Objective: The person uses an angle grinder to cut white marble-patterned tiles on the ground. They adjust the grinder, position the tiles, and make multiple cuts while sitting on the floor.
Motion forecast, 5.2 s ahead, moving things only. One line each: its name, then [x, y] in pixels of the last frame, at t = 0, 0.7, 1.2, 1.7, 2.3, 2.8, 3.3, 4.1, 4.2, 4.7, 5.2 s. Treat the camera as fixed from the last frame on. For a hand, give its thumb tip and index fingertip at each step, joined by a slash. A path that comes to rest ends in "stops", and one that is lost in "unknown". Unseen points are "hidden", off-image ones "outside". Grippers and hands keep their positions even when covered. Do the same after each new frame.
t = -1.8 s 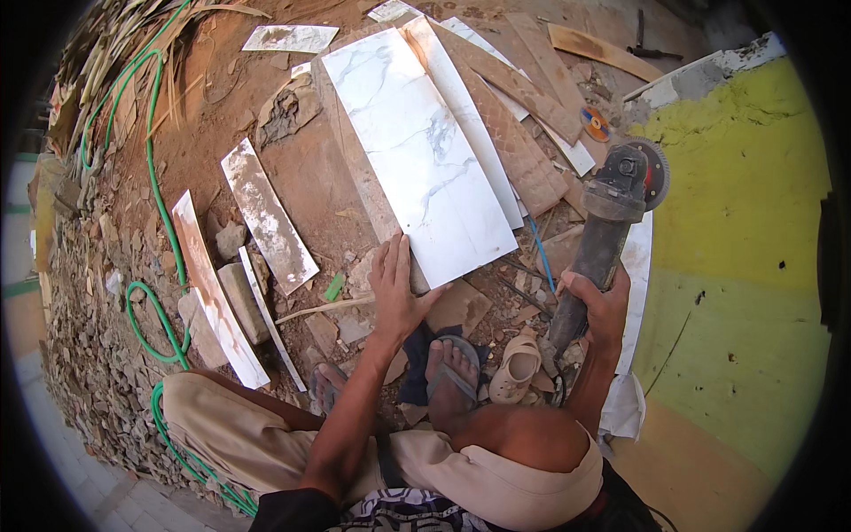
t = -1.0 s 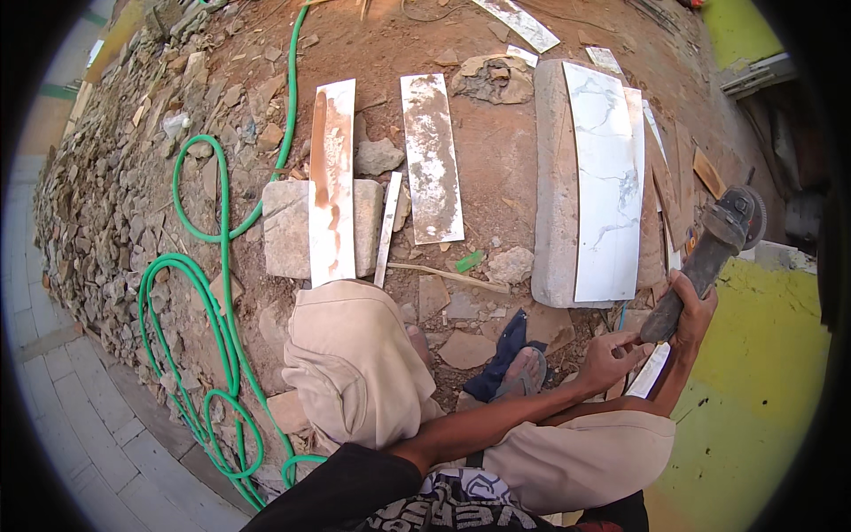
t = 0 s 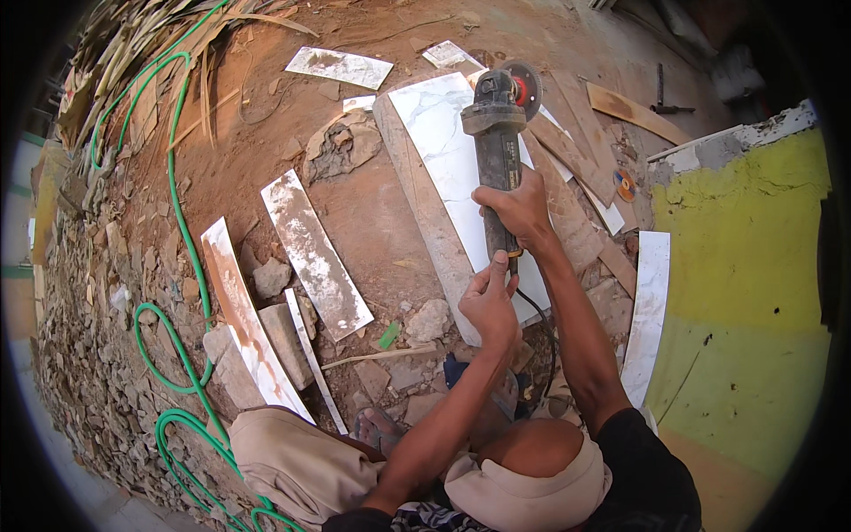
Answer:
dark gray angle grinder: [500, 162] [427, 118] [415, 109] [415, 109] [414, 109] [414, 109] [415, 109] [416, 111] [415, 112] stops
left hand: [496, 254]/[502, 263] [519, 336]/[499, 264] [513, 329]/[491, 263] [514, 329]/[485, 264] [514, 330]/[485, 265] [512, 330]/[479, 263] [509, 332]/[474, 261] [507, 328]/[475, 262] stops
right hand: [477, 193]/[486, 185] [428, 143]/[434, 138] [417, 130]/[421, 124] [418, 128]/[420, 122] [418, 128]/[420, 121] [420, 130]/[421, 122] [417, 131]/[420, 119] [414, 132]/[420, 123] [414, 133]/[420, 125] stops

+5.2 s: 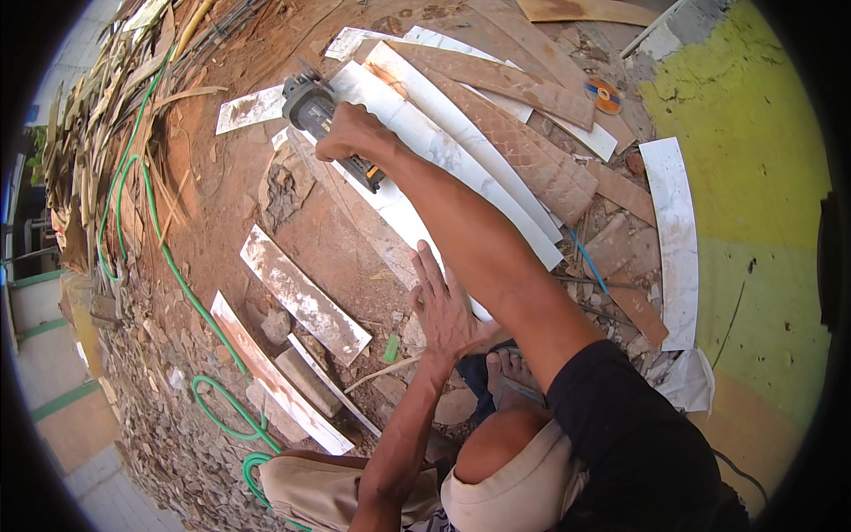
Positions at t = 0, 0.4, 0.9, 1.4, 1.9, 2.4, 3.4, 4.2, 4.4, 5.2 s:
dark gray angle grinder: [331, 129] [332, 130] [335, 135] [336, 135] [338, 137] [341, 139] [346, 143] [350, 147] [352, 150] [362, 157]
right hand: [336, 151]/[344, 139] [337, 152]/[345, 139] [343, 154]/[349, 144] [344, 158]/[350, 143] [347, 161]/[354, 144] [349, 164]/[355, 146] [354, 170]/[360, 150] [360, 172]/[367, 158] [361, 176]/[367, 159] [371, 183]/[380, 169]

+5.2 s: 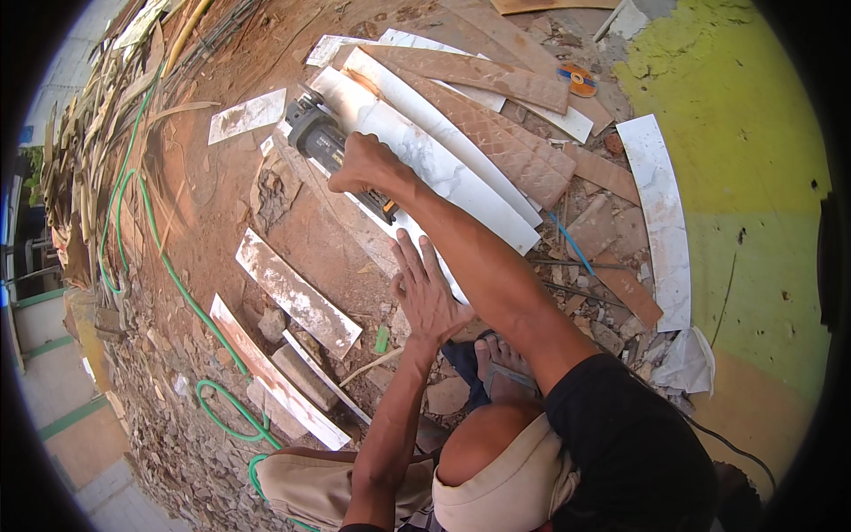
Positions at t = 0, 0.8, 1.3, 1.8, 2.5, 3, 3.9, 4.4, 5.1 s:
dark gray angle grinder: [339, 157] [343, 163] [346, 167] [344, 166] [331, 148] [342, 161] [351, 173] [357, 174] [360, 177]
right hand: [349, 180]/[358, 168] [356, 184]/[365, 174] [359, 190]/[369, 179] [356, 189]/[366, 176] [342, 171]/[349, 159] [353, 185]/[362, 172] [365, 197]/[374, 187] [369, 201]/[380, 191] [376, 203]/[380, 191]

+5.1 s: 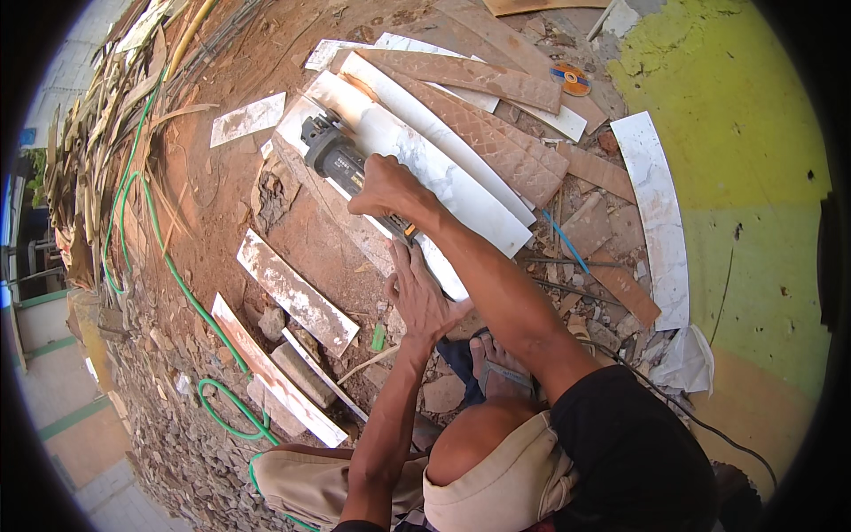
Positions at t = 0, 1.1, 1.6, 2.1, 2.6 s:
dark gray angle grinder: [356, 177] [362, 185] [368, 189] stops
right hand: [372, 203]/[377, 191] [380, 211]/[386, 200] [380, 217]/[394, 205] stops

